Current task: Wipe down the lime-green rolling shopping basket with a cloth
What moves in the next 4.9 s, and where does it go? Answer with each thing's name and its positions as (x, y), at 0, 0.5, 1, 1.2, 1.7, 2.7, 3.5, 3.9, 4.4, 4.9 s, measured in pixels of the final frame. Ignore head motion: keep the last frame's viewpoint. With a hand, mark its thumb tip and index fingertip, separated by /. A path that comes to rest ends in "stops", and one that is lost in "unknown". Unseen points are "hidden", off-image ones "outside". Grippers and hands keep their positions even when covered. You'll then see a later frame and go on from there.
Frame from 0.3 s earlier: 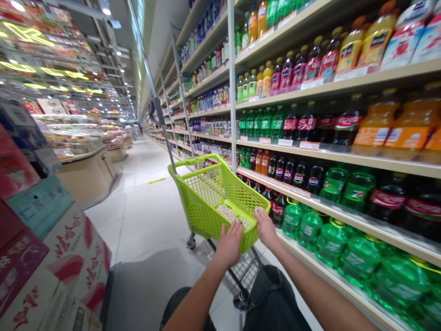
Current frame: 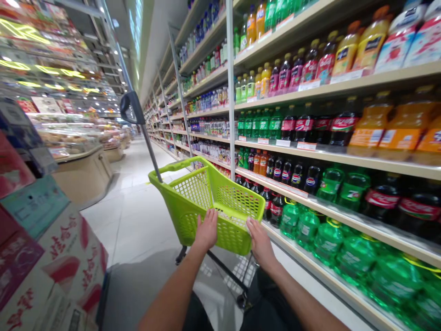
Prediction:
lime-green rolling shopping basket: (210, 206) (200, 213) (199, 214) (202, 215) (198, 220) (200, 217) (203, 209) (205, 206) (205, 204) (207, 203)
small white cloth: (249, 222) (232, 210) (215, 213) (248, 213) (232, 214) (172, 204) (223, 207) (258, 205) (248, 203) (239, 203)
left hand: (209, 231)/(216, 211) (187, 230)/(194, 210) (198, 236)/(203, 215) (201, 237)/(206, 215) (149, 227)/(146, 205) (150, 228)/(148, 204) (194, 230)/(197, 211) (201, 230)/(203, 209) (206, 227)/(207, 207) (209, 225)/(209, 206)
right hand: (253, 236)/(244, 223) (235, 225)/(228, 212) (222, 227)/(213, 214) (248, 220)/(244, 208) (232, 218)/(230, 207) (178, 221)/(168, 207) (229, 222)/(220, 210) (257, 215)/(253, 203) (250, 213)/(246, 202) (241, 213)/(236, 201)

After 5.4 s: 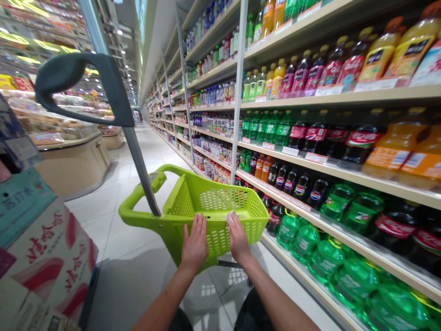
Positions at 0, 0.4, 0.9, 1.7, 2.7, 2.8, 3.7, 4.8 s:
lime-green rolling shopping basket: (203, 214) (204, 215) (206, 223) (200, 228) (204, 219) (204, 218) stops
small white cloth: (232, 217) (240, 216) (185, 216) (132, 178) (188, 237) (193, 245) (230, 243) (249, 224)
left hand: (204, 241)/(205, 219) (203, 244)/(206, 221) (146, 228)/(150, 209) (132, 239)/(137, 215) (165, 245)/(168, 222) (168, 248)/(174, 225) (210, 250)/(218, 232) (231, 248)/(239, 231)
right hand: (234, 229)/(229, 215) (240, 227)/(237, 214) (188, 234)/(184, 218) (148, 198)/(129, 192) (190, 252)/(181, 245) (196, 256)/(186, 250) (237, 254)/(225, 243) (254, 241)/(246, 228)

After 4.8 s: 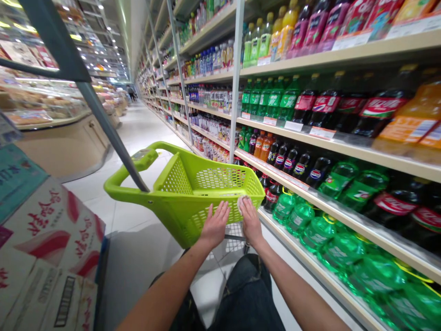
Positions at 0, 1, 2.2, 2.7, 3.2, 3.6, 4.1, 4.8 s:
small white cloth: (242, 202) (260, 201) (229, 221) (217, 218) (205, 213) (200, 221) (185, 219) (157, 211)
left hand: (223, 224)/(231, 209) (231, 224)/(237, 211) (199, 230)/(207, 212) (189, 229)/(196, 212) (178, 232)/(185, 213) (170, 235)/(176, 215) (156, 241)/(161, 217) (144, 244)/(147, 218)
right hand: (246, 218)/(238, 206) (262, 213)/(259, 199) (235, 231)/(225, 219) (222, 229)/(212, 218) (211, 226)/(199, 216) (203, 230)/(192, 223) (188, 231)/(179, 222) (160, 228)/(149, 222)

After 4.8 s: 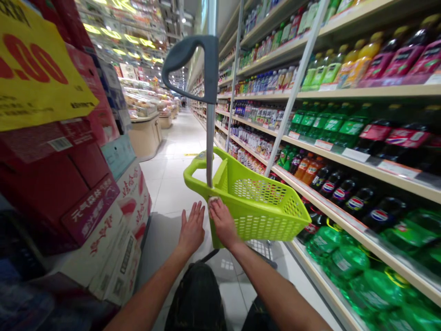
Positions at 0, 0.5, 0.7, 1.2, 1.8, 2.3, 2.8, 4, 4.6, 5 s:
small white cloth: (214, 203) (215, 186) (249, 198) (272, 203) (312, 216) (296, 210) (295, 212) (276, 210) (286, 209) (266, 205)
left hand: (198, 227)/(204, 207) (206, 214)/(209, 196) (215, 210)/(219, 192) (228, 208)/(231, 191) (241, 215)/(247, 199) (243, 217)/(247, 200) (243, 219)/(246, 201) stops
right hand: (214, 218)/(207, 210) (216, 197)/(212, 184) (250, 208)/(245, 195) (273, 215)/(267, 201) (308, 222)/(304, 211) (293, 218)/(291, 205) (291, 220)/(289, 207) (280, 223)/(274, 210) (282, 218)/(279, 206) (267, 219)/(263, 206)

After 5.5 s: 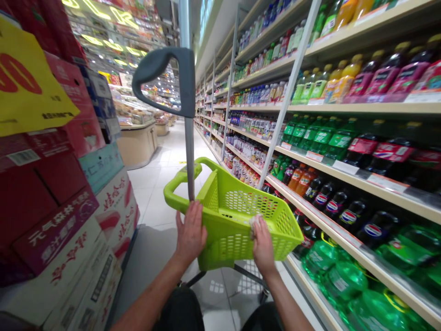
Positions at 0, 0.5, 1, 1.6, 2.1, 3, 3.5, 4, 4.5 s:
lime-green rolling shopping basket: (234, 217) (235, 221) (236, 221) (233, 220) (232, 226) (236, 219) (239, 220) (244, 216) (242, 211)
small white cloth: (255, 222) (201, 202) (196, 241) (200, 217) (187, 136) (202, 205) (220, 204) (232, 206) (238, 206)
left hand: (203, 224)/(202, 204) (190, 220)/(192, 200) (181, 220)/(195, 200) (172, 218)/(188, 199) (160, 215)/(177, 194) (173, 216)/(187, 196) (182, 222)/(197, 202) (195, 210)/(200, 196) (212, 216)/(214, 206)
right hand: (257, 235)/(251, 220) (200, 222)/(193, 206) (198, 256)/(188, 247) (203, 234)/(195, 224) (196, 157)/(185, 143) (212, 216)/(205, 203) (223, 220)/(217, 204) (233, 225)/(226, 209) (235, 222)/(232, 206)

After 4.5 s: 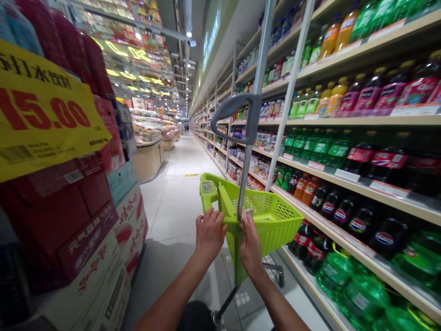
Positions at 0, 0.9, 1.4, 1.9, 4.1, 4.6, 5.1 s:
lime-green rolling shopping basket: (251, 219) (237, 224) (232, 225) (232, 216) (226, 226) (229, 236) (243, 251)
small white cloth: (247, 215) (235, 222) (245, 228) (242, 211) (264, 219) (277, 236) (260, 233)
left hand: (224, 224)/(225, 215) (229, 241)/(229, 211) (249, 246)/(238, 226) (243, 223)/(235, 206) (267, 238)/(266, 221) (275, 228)/(273, 238) (254, 240)/(262, 230)
right hand: (245, 230)/(242, 215) (243, 239)/(234, 226) (254, 242)/(245, 228) (247, 221)/(242, 209) unknown

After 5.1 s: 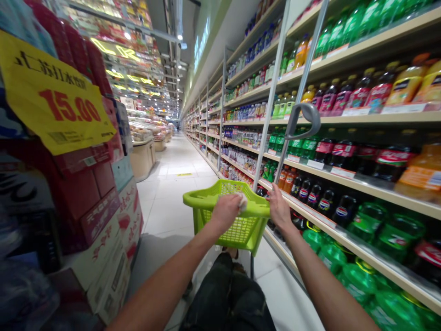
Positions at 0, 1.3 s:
lime-green rolling shopping basket: (229, 216) (239, 213)
small white cloth: (242, 202) (225, 197)
left hand: (237, 207)/(243, 200) (219, 196)/(224, 193)
right hand: (271, 192)/(272, 182) (270, 201)/(267, 193)

